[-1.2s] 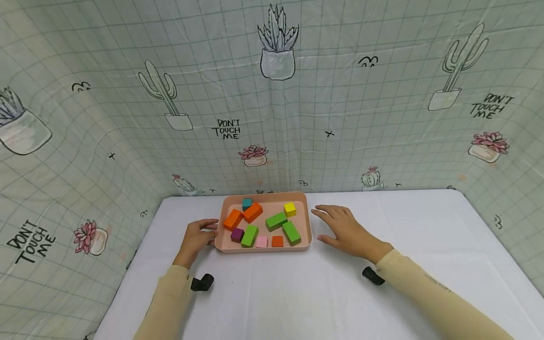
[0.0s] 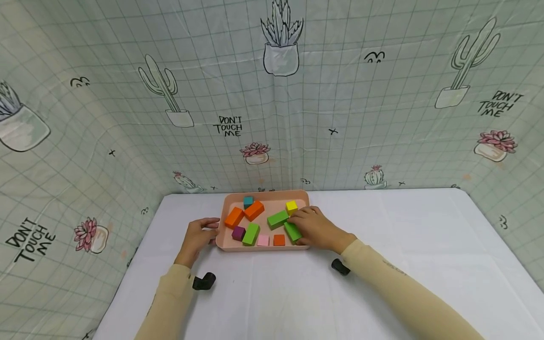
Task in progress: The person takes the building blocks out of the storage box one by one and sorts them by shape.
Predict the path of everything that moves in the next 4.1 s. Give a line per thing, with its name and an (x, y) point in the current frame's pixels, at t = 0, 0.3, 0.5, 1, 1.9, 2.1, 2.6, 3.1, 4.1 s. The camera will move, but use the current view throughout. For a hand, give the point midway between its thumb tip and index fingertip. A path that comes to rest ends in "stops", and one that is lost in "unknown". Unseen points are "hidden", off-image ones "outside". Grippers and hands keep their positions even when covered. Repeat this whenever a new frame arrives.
green rectangular block: (292, 231) (293, 231) (295, 227) (314, 217) (337, 213) (337, 213) (333, 212) (327, 211) (324, 211)
right hand: (294, 232) (294, 231) (296, 226) (316, 217) (337, 211) (337, 212) (333, 210) (326, 210) (323, 209)

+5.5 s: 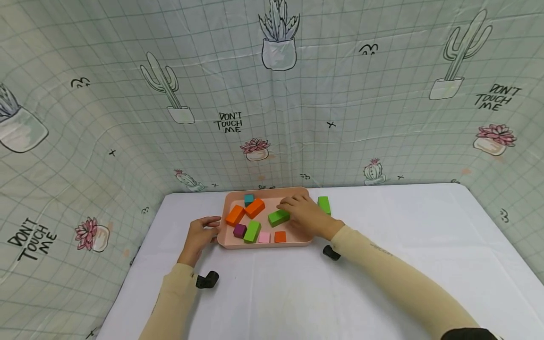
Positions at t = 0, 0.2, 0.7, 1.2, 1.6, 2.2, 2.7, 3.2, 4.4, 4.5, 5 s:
green rectangular block: (279, 217) (279, 218) (281, 221) (282, 223) (285, 226) (309, 210) (337, 207) stops
right hand: (285, 214) (283, 217) (282, 215) (281, 221) (285, 225) (311, 210) (339, 206) stops

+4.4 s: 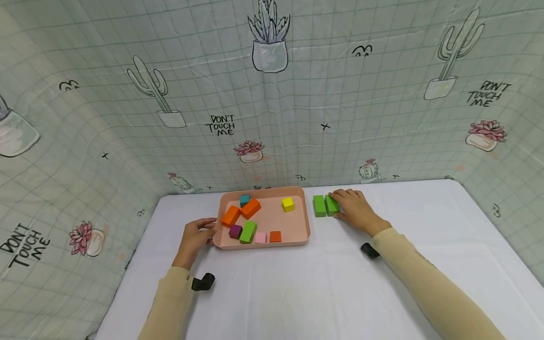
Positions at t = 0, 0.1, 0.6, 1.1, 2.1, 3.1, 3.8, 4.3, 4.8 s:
yellow cube: (288, 204) (288, 204) (288, 204) (288, 204) (288, 204) (288, 210) (297, 209) (321, 214) (328, 226)
right hand: (333, 204) (332, 204) (333, 204) (333, 204) (299, 204) (290, 210) (296, 210) (320, 214) (326, 224)

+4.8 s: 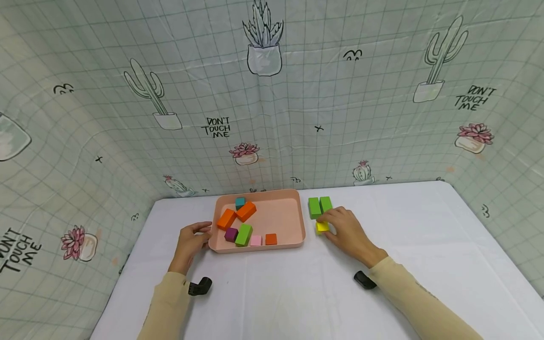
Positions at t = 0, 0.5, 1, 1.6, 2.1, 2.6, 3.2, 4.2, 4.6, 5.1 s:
orange cube: (271, 239) (271, 239) (271, 239) (271, 239) (269, 238) (273, 235) (297, 222) (335, 230) stops
right hand: (321, 225) (318, 229) (306, 226) (279, 234) (271, 236) (274, 235) (299, 221) (336, 228) stops

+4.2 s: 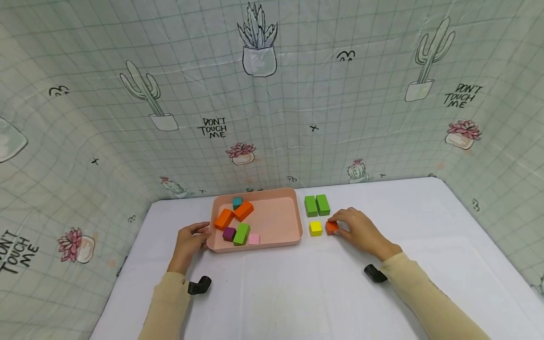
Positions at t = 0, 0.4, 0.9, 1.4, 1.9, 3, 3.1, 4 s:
pink cube: (253, 239) (253, 239) (253, 239) (253, 239) (253, 239) (254, 237) (256, 236) (285, 222)
right hand: (333, 225) (331, 226) (329, 223) (307, 226) (281, 232) (255, 241) (257, 240) (287, 221)

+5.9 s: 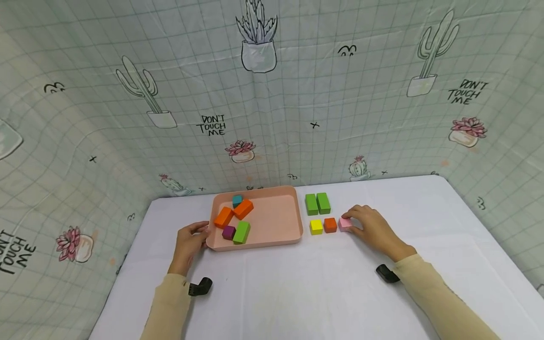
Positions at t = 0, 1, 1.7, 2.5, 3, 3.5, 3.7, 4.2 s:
green rectangular block: (241, 232) (241, 232) (241, 232) (240, 232) (243, 232) (250, 229) (257, 225) (284, 214)
right hand: (345, 222) (320, 219) (265, 226) (242, 228) (242, 229) (249, 227) (257, 225) (286, 211)

